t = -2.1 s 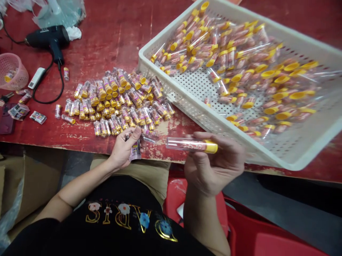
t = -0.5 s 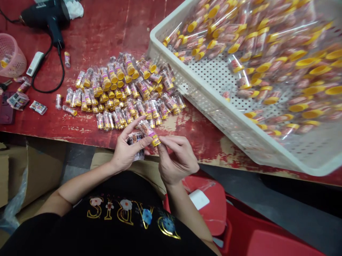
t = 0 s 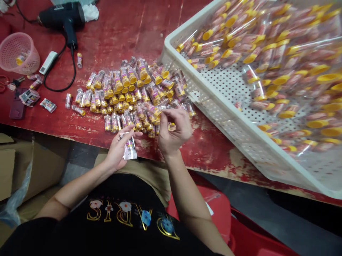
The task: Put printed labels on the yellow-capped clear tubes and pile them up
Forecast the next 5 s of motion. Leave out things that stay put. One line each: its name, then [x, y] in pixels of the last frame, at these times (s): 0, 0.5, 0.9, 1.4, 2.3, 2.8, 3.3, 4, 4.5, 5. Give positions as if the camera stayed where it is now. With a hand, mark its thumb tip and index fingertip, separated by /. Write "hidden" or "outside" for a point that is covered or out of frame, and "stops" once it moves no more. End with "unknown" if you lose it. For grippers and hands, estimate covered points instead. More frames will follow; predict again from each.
stack of printed labels: [129, 146] [129, 149] [126, 148] [149, 138] [149, 139] [142, 141] [144, 144] [137, 147] [134, 150] [128, 153]
yellow-capped clear tube: [258, 91] [258, 91] [258, 91] [236, 103] [190, 128] [178, 146] [175, 145] [159, 145] [149, 144] [139, 141]
left hand: [135, 131]/[133, 125] [138, 139]/[135, 131] [134, 134]/[132, 135] [163, 125]/[150, 129] [162, 115]/[151, 121] [154, 122]/[145, 124] [157, 124]/[149, 128] [157, 142]/[156, 130] [153, 153]/[151, 142] [141, 149]/[143, 140]
right hand: [160, 115]/[157, 111] [221, 123]/[223, 114] [178, 117]/[179, 105] [256, 78]/[258, 86] [186, 135]/[176, 127] [173, 150]/[184, 140] [172, 151]/[185, 143] [165, 156]/[162, 140] [158, 154]/[162, 147] [150, 148]/[150, 142]

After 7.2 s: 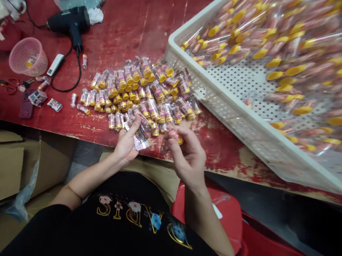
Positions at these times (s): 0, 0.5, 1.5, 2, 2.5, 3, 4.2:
stack of printed labels: [139, 137] [141, 141] [145, 146] [141, 139] [140, 135] [150, 133] [149, 137]
yellow-capped clear tube: [174, 136] [161, 140] [160, 134] [184, 112] hidden hidden hidden
yellow-capped clear tube: hidden hidden hidden hidden hidden [175, 131] [174, 144]
left hand: [142, 114]/[141, 118] [150, 122]/[146, 125] [162, 134]/[152, 117] [143, 117]/[149, 117] [149, 121]/[147, 117] [163, 121]/[153, 120] [168, 128]/[157, 125]
right hand: [169, 140]/[168, 129] [163, 154]/[164, 133] [168, 146]/[174, 139] [190, 124]/[195, 115] [284, 66]/[286, 83] [158, 133]/[163, 132] [163, 146]/[172, 120]

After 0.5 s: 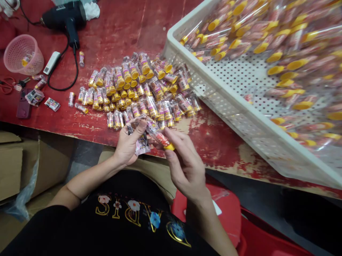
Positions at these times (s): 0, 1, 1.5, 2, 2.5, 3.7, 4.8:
stack of printed labels: [140, 140] [144, 145] [140, 138] [139, 133] [150, 131] [148, 135] [137, 148]
yellow-capped clear tube: [160, 138] [159, 132] [184, 110] hidden hidden hidden hidden
yellow-capped clear tube: hidden hidden hidden hidden [175, 129] [174, 142] [154, 131]
left hand: [150, 120]/[145, 123] [162, 132]/[152, 115] [142, 115]/[148, 115] [149, 119]/[147, 115] [163, 118]/[153, 118] [168, 126]/[156, 123] [146, 131]/[144, 123]
right hand: [163, 152]/[164, 131] [168, 145]/[174, 137] [190, 121]/[195, 113] [287, 60]/[289, 77] [157, 131]/[163, 131] [163, 145]/[172, 118] [165, 137]/[165, 127]

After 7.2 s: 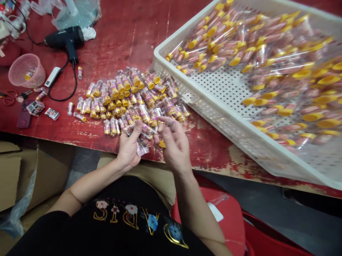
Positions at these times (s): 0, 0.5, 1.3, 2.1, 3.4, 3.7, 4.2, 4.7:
stack of printed labels: [139, 142] [140, 145] [141, 148] [137, 144] [145, 145] [142, 145] [144, 149] [143, 149]
yellow-capped clear tube: [162, 135] [165, 147] [157, 144] [153, 124] hidden hidden hidden hidden
yellow-capped clear tube: hidden hidden hidden hidden [180, 143] [178, 140] [170, 150] [176, 154]
left hand: [146, 120]/[140, 128] [147, 121]/[146, 130] [160, 148]/[148, 128] [146, 127]/[145, 122] [156, 131]/[149, 133] [144, 124]/[143, 131] [151, 126]/[149, 133] [151, 129]/[148, 131]
right hand: [163, 130]/[158, 121] [158, 152]/[166, 141] [163, 154]/[171, 146] [161, 130]/[163, 124] [157, 136]/[159, 134] [167, 138]/[171, 126] [159, 153]/[170, 143] [170, 143]/[165, 142]

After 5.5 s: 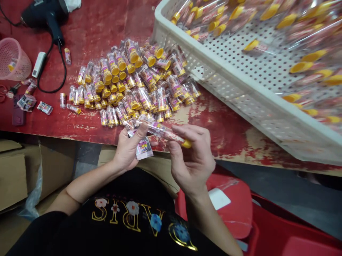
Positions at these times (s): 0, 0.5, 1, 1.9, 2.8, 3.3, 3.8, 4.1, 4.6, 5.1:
stack of printed labels: [142, 144] [140, 139] [141, 141] [124, 142] [139, 139] [140, 146] [139, 146] [138, 146] [140, 148] [140, 150]
yellow-capped clear tube: [170, 135] [156, 130] [158, 133] [174, 87] hidden hidden hidden hidden hidden hidden
yellow-capped clear tube: [258, 47] [258, 47] [258, 47] [258, 47] [168, 129] [175, 141] [178, 140] [180, 143] [172, 142] [153, 136]
left hand: [153, 123]/[146, 124] [159, 132]/[149, 115] [162, 137]/[148, 116] [132, 127]/[131, 121] [143, 116]/[139, 122] [145, 117]/[144, 124] [146, 121]/[143, 122] [141, 116]/[141, 121] [145, 121]/[144, 124] [158, 135]/[147, 116]
right hand: [172, 145]/[175, 127] [164, 147]/[169, 132] [169, 145]/[173, 138] [185, 88]/[185, 77] [152, 120]/[153, 130] [187, 145]/[184, 126] [187, 140]/[192, 126] [188, 144]/[193, 130] [173, 149]/[190, 139] [162, 149]/[164, 135]

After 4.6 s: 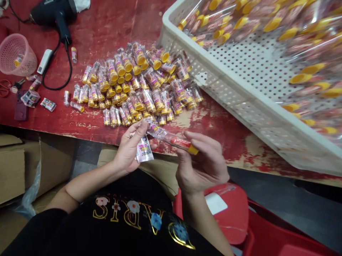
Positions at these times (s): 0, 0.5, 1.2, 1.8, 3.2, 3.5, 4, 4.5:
stack of printed labels: [143, 148] [143, 150] [142, 150] [137, 149] [130, 142] [136, 147] [137, 134] [140, 136]
yellow-capped clear tube: [176, 142] [158, 135] [154, 133] [145, 130] hidden hidden hidden hidden
yellow-capped clear tube: hidden hidden hidden hidden hidden hidden [162, 135] [169, 133]
left hand: [149, 121]/[147, 125] [162, 135]/[151, 117] [164, 140]/[150, 116] [154, 136]/[142, 115] [136, 130]/[134, 121] [147, 131]/[144, 131] [151, 124]/[142, 118] [147, 122]/[142, 118]
right hand: [176, 150]/[193, 141] [164, 149]/[168, 135] [162, 144]/[169, 138] [156, 139]/[159, 135] [258, 41]/[245, 53] [257, 42]/[274, 48] [144, 139]/[151, 134] [150, 126]/[155, 119]

